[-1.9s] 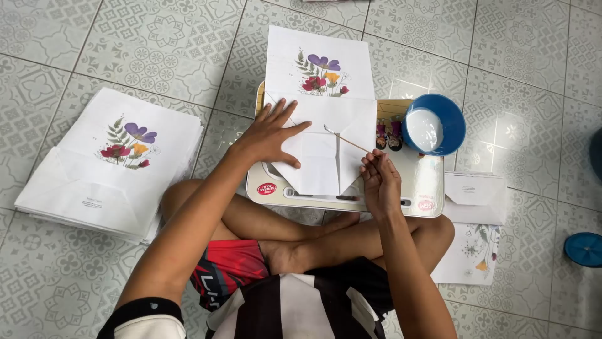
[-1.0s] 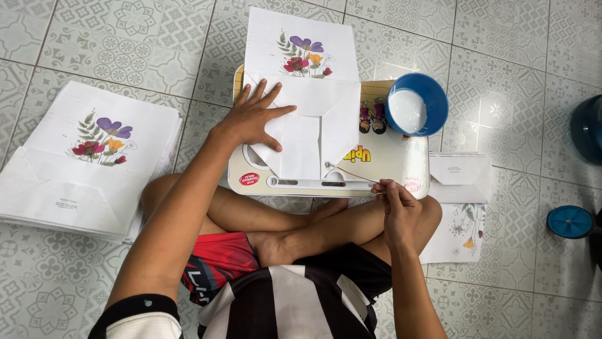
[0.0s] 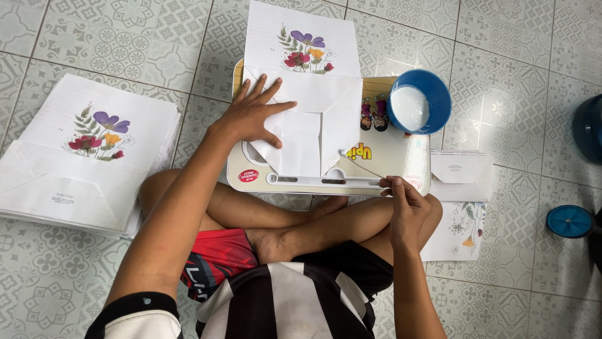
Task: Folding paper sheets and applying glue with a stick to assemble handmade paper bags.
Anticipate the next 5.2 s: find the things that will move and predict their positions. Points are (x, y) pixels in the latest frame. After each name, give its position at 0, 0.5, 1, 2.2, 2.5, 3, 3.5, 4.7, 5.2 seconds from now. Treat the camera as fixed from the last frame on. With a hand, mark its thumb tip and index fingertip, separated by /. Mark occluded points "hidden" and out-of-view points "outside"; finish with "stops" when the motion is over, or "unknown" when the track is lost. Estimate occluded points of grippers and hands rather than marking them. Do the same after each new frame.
thin wooden glue stick: (366, 169) (353, 174) (359, 159) (275, 150) (267, 143) (288, 166) (311, 179) (293, 189) (333, 192)
left hand: (283, 149)/(292, 106) (283, 149)/(293, 106) (280, 143)/(293, 107) stops
right hand: (397, 179)/(388, 178) (390, 180)/(380, 181) (398, 166)/(385, 167) (296, 156)/(289, 155) (288, 150)/(281, 149) (312, 171)/(304, 172) (340, 187)/(332, 188) (306, 199)/(302, 195) (344, 203)/(340, 200)

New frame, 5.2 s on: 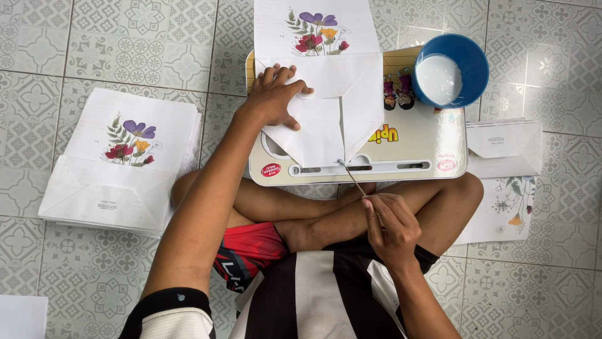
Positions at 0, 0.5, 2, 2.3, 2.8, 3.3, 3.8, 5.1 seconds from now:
thin wooden glue stick: (357, 184) (318, 187) (450, 96) (433, 103) stops
white paper bag with purple and red flowers: (318, 68) (318, 66) (320, 70) (320, 69) (314, 69) (311, 57) (314, 58) (306, 58)
left hand: (298, 130)/(306, 94) (299, 129)/(306, 94) (296, 128)/(310, 93) (302, 116)/(307, 94) (304, 76)/(306, 78) (311, 61)/(302, 73) (311, 63)/(302, 69) (297, 141)/(286, 101)
right hand: (368, 197)/(363, 194) (325, 200)/(323, 198) (462, 94)/(460, 94) (426, 124)/(481, 95) (292, 190)/(301, 163) (286, 160)/(304, 120) (290, 119)/(303, 88) (323, 131)/(327, 100)

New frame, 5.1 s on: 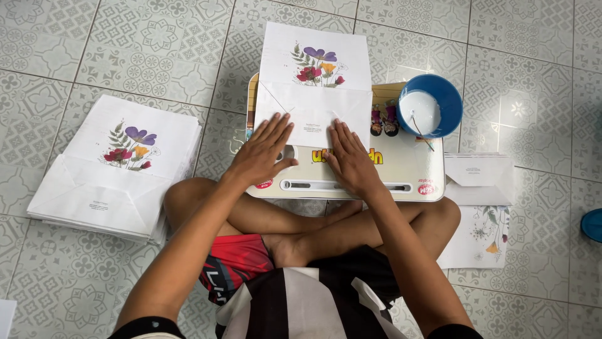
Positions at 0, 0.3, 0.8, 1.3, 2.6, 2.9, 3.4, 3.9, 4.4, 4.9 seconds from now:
white paper bag with purple and red flowers: (314, 88) (318, 85) (316, 81) (314, 80) (263, 71) (142, 120) (112, 171) (124, 168) (131, 158) (132, 158)
left hand: (300, 160)/(292, 124) (286, 168)/(278, 131) (324, 167)/(316, 138) (278, 150)/(275, 136) (201, 130)/(178, 112) (66, 190)/(40, 179) (38, 218)/(25, 208) (110, 180)/(91, 165) (115, 178)/(96, 163) (100, 144)/(82, 129)
right hand: (324, 153)/(329, 126) (341, 164)/(344, 137) (318, 158)/(319, 134) (335, 146)/(333, 138) (318, 26)/(318, 17) (199, 72)/(198, 68) (170, 153)/(171, 143) (134, 217)/(130, 182) (136, 221)/(134, 183) (125, 234)/(120, 204)

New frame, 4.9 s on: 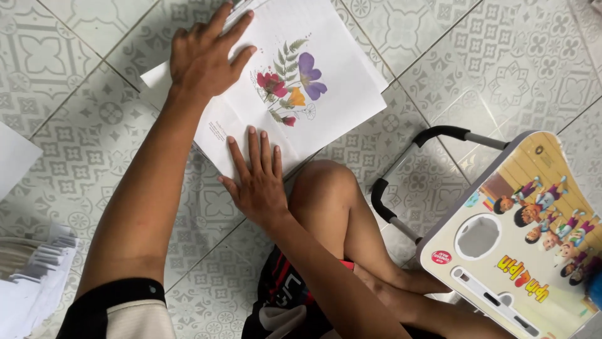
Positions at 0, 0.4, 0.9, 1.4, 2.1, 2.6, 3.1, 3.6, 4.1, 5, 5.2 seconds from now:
white paper bag with purple and red flowers: (273, 89) (279, 81) (307, 139) stops
left hand: (251, 46)/(247, 13) (245, 36)/(240, 4) (347, 119)/(356, 102) outside (512, 336)/(538, 323) outside outside outside/(492, 313) (452, 328)/(436, 292) (450, 269)/(470, 265) (425, 275)/(476, 251)
right hand: (220, 177)/(233, 138) (228, 170)/(237, 131) (314, 239)/(328, 199) outside outside outside outside outside outside (489, 321)/(504, 312) (472, 322)/(514, 307)

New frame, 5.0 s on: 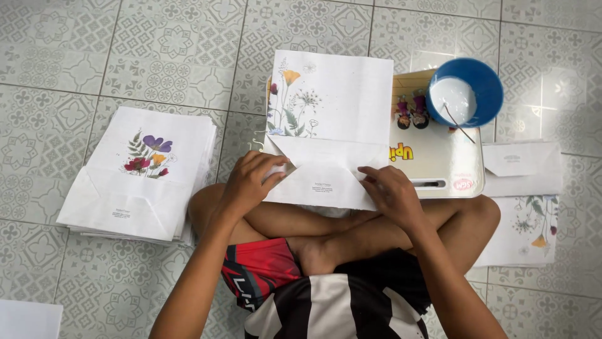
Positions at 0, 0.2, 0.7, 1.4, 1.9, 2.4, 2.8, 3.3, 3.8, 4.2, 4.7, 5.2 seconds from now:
thin wooden glue stick: (458, 126) (458, 126) (458, 126) (458, 126) (447, 122) (451, 120) (454, 116) (463, 104) (332, 126) (311, 131) (318, 128) (343, 110)
white paper bag with yellow wildflower print: (329, 130) (331, 132) (329, 142) (321, 140) stops
left hand: (284, 174)/(289, 160) (291, 193)/(292, 149) (304, 217)/(305, 150) (314, 175)/(300, 141) (314, 172)/(299, 140) (313, 170)/(296, 140) (313, 169)/(296, 139) (314, 169)/(296, 139) (316, 168)/(298, 138) stops
right hand: (366, 184)/(360, 169) (363, 197)/(360, 159) (349, 215)/(347, 147) (445, 142)/(475, 133) (456, 136)/(456, 129) (473, 146)/(472, 139) (481, 148)/(478, 143) (487, 140)/(481, 137) (367, 137)/(362, 137) (335, 136)/(332, 137) (334, 136)/(333, 136) (361, 122)/(359, 121)

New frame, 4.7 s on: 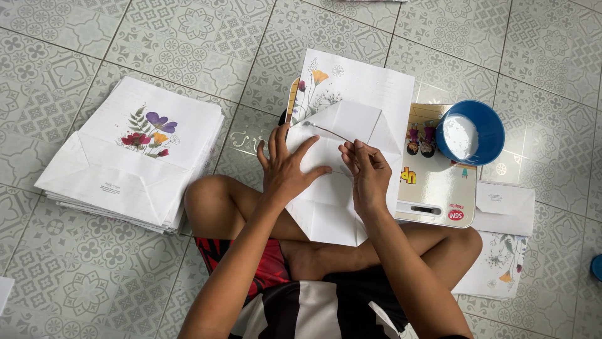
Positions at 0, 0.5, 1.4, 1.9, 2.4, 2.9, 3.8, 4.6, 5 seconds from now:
thin wooden glue stick: (333, 134) (361, 121) (380, 119) (404, 131) (403, 138) (420, 168) (402, 117) (421, 113) (360, 93)
left hand: (332, 171)/(316, 139) (332, 170)/(317, 138) (326, 162)/(318, 138) (323, 159)/(320, 132) (324, 159)/(320, 131) (324, 158)/(321, 132) (322, 157)/(319, 131) (334, 160)/(314, 134) (326, 154)/(314, 143)
right hand: (358, 144)/(353, 143) (387, 135)/(383, 134) (411, 137)/(407, 136) (436, 153)/(431, 151) (431, 158)/(426, 158) (445, 185)/(441, 186) (435, 137)/(429, 136) (459, 139)/(448, 133) (397, 113)/(386, 111)

